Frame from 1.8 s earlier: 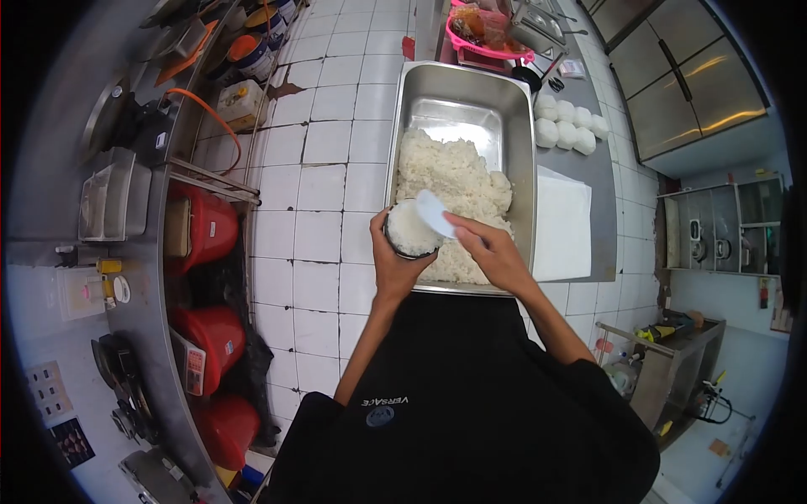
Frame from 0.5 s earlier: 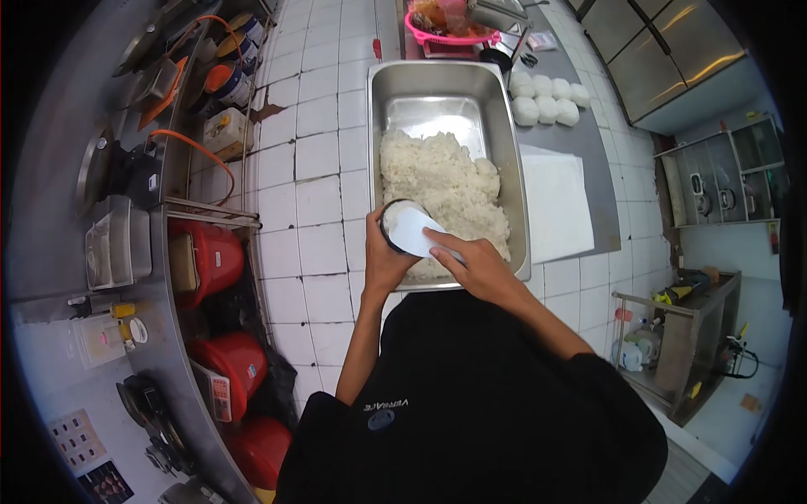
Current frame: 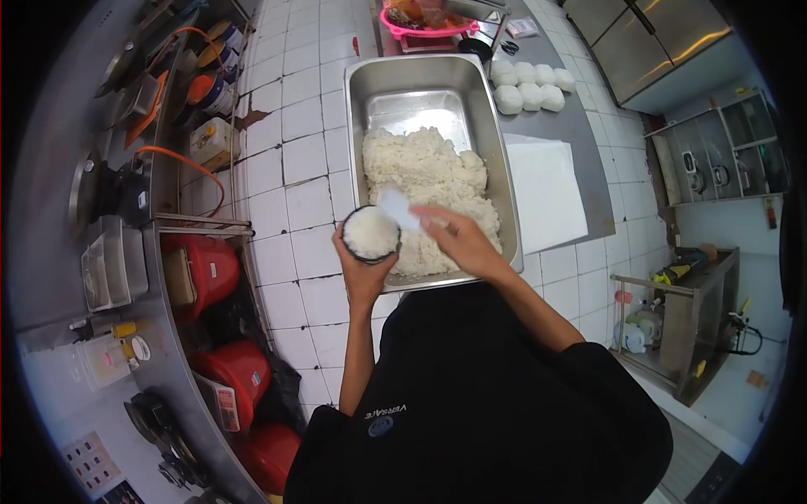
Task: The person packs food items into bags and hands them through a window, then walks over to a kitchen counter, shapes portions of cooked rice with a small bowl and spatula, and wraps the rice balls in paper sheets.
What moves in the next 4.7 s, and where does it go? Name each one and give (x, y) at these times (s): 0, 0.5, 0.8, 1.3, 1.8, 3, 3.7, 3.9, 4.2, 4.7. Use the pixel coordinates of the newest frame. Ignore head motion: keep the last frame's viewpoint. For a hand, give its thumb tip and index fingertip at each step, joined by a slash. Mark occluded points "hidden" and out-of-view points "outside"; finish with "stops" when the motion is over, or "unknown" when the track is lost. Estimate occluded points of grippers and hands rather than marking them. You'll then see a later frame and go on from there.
small black bowl: (371, 236) (452, 218) (557, 205) (546, 196) (592, 163) stops
white rice spatula: (401, 210) (413, 237) stops
rice ball: (371, 233) (453, 217) (560, 203) (565, 201) stops
left hand: (401, 251)/(354, 218) (474, 256)/(418, 191) unknown
right hand: (422, 228)/(408, 218) (481, 191)/(445, 194) (584, 188)/(553, 186) (542, 206)/(546, 183) (580, 196)/(584, 178) (579, 228)/(575, 223) (580, 234)/(584, 230) (585, 235)/(580, 229) (591, 220)/(586, 218) (584, 202)/(579, 209)

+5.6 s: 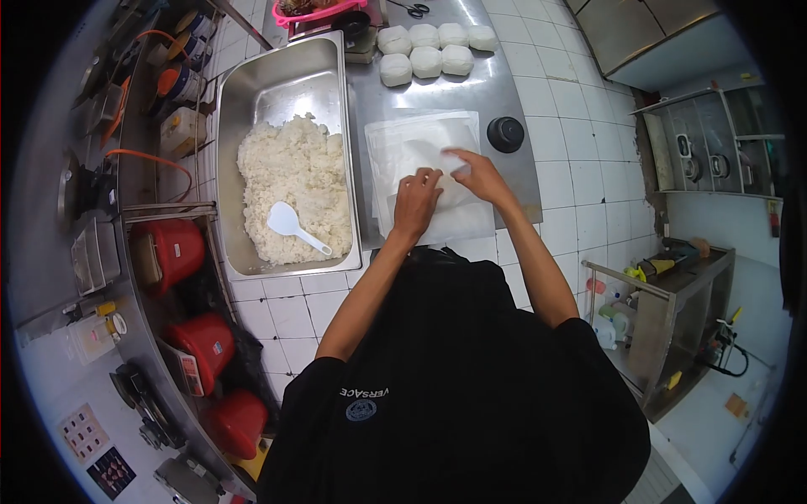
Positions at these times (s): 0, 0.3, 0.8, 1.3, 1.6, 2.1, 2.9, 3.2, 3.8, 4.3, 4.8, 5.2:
small black bowl: (506, 135) (506, 135) (506, 135) (506, 135) (506, 135) (506, 135) (506, 135) (506, 135) (506, 135) (507, 123) (237, 230) (195, 255)
white rice spatula: (293, 226) (293, 226) (293, 226) (293, 226) (293, 226) (293, 226) (293, 226) (293, 226) (293, 226) (293, 226) (293, 226) (256, 227)
rice ball: hidden hidden (450, 190) (441, 189) (440, 188) (440, 192) (450, 191) (431, 142) (486, 60) stops
white paper sheet: (435, 170) (449, 186) (449, 190) (440, 189) (440, 188) (440, 192) (450, 191) (431, 143) (487, 61) stops
left hand: (440, 194)/(443, 174) (436, 190)/(441, 185) (432, 212)/(439, 197) (413, 191)/(414, 184) (421, 175)/(423, 168) (443, 202)/(418, 178) (448, 181)/(446, 166) (429, 131)/(414, 123) (409, 141)/(401, 136) (447, 177)/(416, 136) (269, 231)/(212, 232) (210, 250)/(185, 258)
right hand: (459, 173)/(451, 165) (496, 194)/(481, 193) (460, 217)/(461, 202) (462, 193)/(462, 188) (458, 173)/(458, 170) (458, 203)/(458, 183) (469, 163)/(466, 174) (441, 151)/(443, 131) (495, 57)/(498, 66) (503, 110)/(511, 112) (296, 214)/(308, 203) (278, 233)/(286, 219)

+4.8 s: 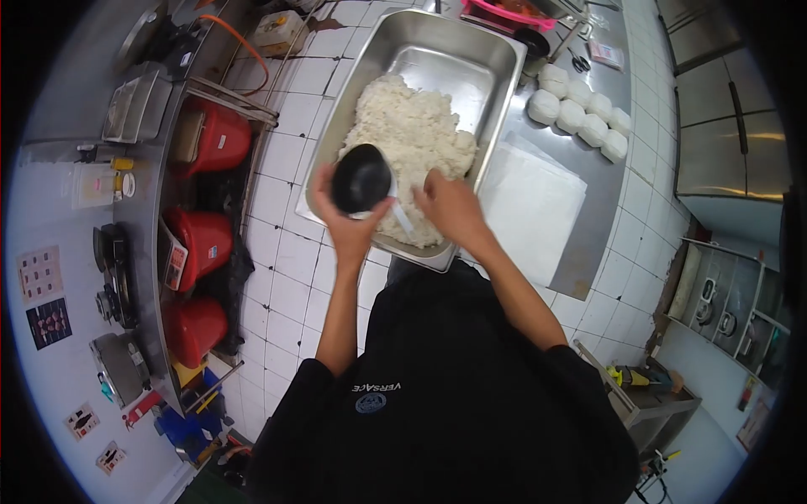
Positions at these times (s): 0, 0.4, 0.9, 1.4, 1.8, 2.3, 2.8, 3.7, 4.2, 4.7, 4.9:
small black bowl: (361, 179) (276, 171) (295, 162) (295, 164) (304, 170) (347, 167) (340, 169) (347, 165) (335, 160) (298, 155) (302, 162)
white rice spatula: (397, 210) (355, 177) (407, 222) (352, 212) (363, 189) (358, 162) (359, 159) (378, 158) (348, 163) (389, 151) (354, 179)
rice ball: hidden hidden hidden hidden hidden hidden hidden (354, 162) (341, 161) (303, 153) (307, 160)
left hand: (393, 198)/(325, 164) (298, 175)/(259, 166) (312, 173)/(286, 148) (312, 173)/(286, 148) (317, 195)/(287, 147) (356, 189)/(340, 143) (350, 193)/(335, 150) (364, 193)/(335, 136) (345, 191)/(330, 134) (316, 182)/(289, 135) (322, 182)/(287, 143)
right hand: (418, 193)/(432, 188) (377, 196)/(391, 186) (423, 227)/(437, 229) (355, 204)/(368, 213) (380, 193)/(394, 207) (381, 211)/(376, 173) (403, 199)/(380, 165) (394, 180)/(391, 172) (368, 181)/(370, 174) (397, 167)/(406, 155) (373, 189)/(381, 189)

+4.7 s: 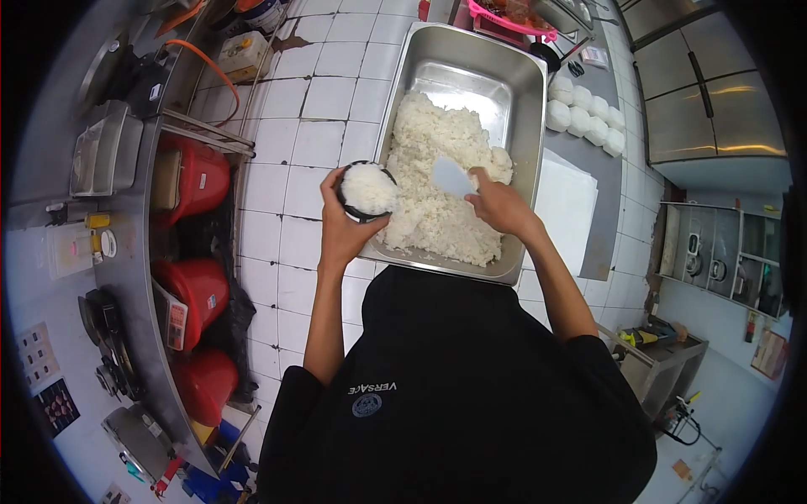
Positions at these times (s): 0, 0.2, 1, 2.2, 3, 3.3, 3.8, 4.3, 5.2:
small black bowl: (367, 192) (366, 198) (373, 202) (412, 188) (410, 200) (412, 203) (414, 197) (416, 197) (415, 214)
white rice spatula: (454, 178) (412, 210) (412, 235) (441, 182) (437, 193) (431, 197) (439, 195) (449, 208) (423, 206)
rice ball: (369, 189) (368, 196) (375, 199) (410, 185) (416, 200) (417, 205) (412, 194) (415, 190) hidden
left hand: (389, 219)/(348, 168) (389, 218)/(339, 177) (397, 221)/(347, 180) (433, 218)/(399, 154) (425, 231)/(401, 169) (420, 236)/(409, 175) (440, 225)/(398, 175) (443, 217)/(395, 182) (434, 242)/(403, 186)
right hand: (465, 194)/(466, 180) (434, 217)/(438, 215) (423, 238)/(430, 234) (465, 212)/(455, 185) (467, 208)/(454, 201) (462, 219)/(450, 205) (466, 219)/(456, 198) (477, 233)/(467, 213) (456, 231)/(444, 208)

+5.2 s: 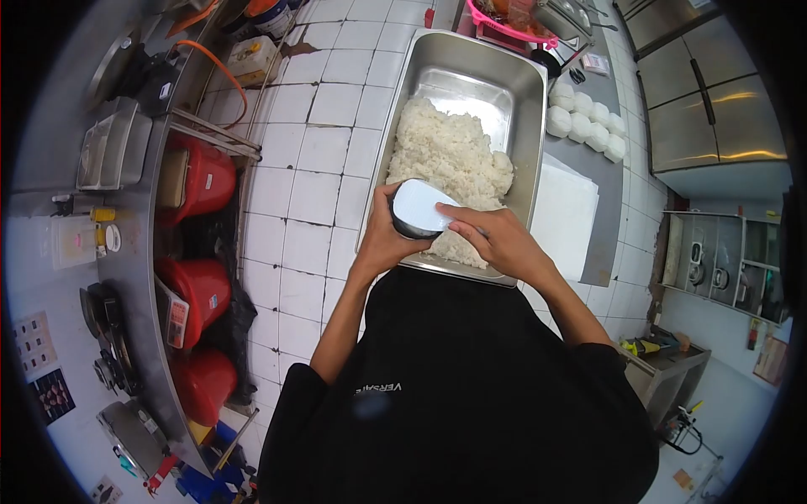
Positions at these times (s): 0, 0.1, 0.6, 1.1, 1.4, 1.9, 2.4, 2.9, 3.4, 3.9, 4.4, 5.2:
small black bowl: (415, 213) (417, 212) (419, 202) (391, 203) (522, 235) (558, 218) (600, 218) stops
rice ball: hidden hidden hidden (395, 200) (527, 233) (546, 231) (559, 229) stops
white paper sheet: (565, 220) (565, 220) (565, 220) (565, 220) (565, 220) (565, 220) (565, 220) (573, 222) (571, 223) (547, 212) (566, 201) (572, 227)
left hand: (434, 240)/(404, 185) (438, 240)/(405, 186) (439, 231)/(401, 176) (423, 221)/(368, 173) (518, 271)/(502, 192) (573, 281)/(575, 266) (526, 272)/(531, 263) (547, 256)/(544, 252) (544, 257)/(547, 250) (518, 268)/(515, 262) (543, 269)/(537, 262) (560, 268)/(549, 263)
right hand: (454, 227)/(443, 204) (450, 227)/(439, 206) (447, 234)/(440, 213) (455, 219)/(454, 196) (554, 216)/(522, 206) (557, 221)/(569, 207) (576, 253)/(578, 240) (577, 267)/(574, 265) (579, 259)/(574, 259) (738, 370)/(722, 346) unknown

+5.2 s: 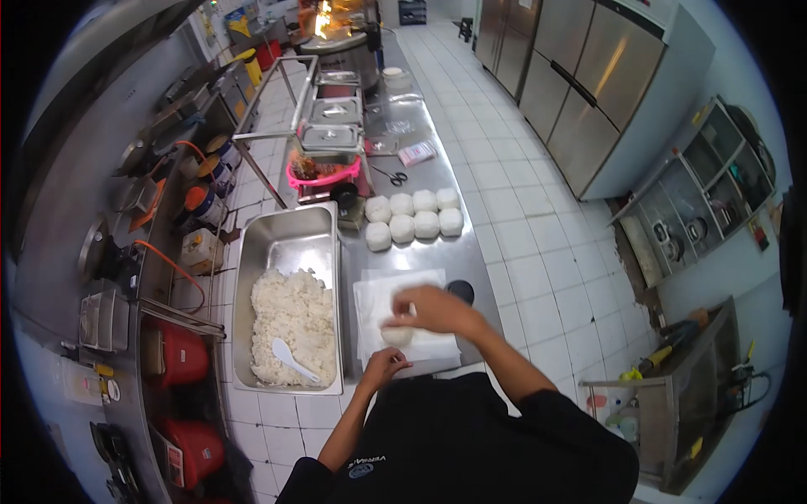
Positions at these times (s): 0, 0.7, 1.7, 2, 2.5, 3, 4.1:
left hand: (411, 364)/(402, 363) (411, 357)/(406, 350) (389, 364)/(389, 360) (380, 336)/(378, 335) (397, 343)/(398, 336) (399, 339)/(398, 333) (398, 345)/(396, 340)
right hand: (389, 326)/(403, 314) (424, 350)/(428, 348) (448, 352)/(448, 349) (444, 321)/(446, 326) (443, 315)/(448, 323) (441, 300)/(445, 311) (449, 336)/(441, 330)

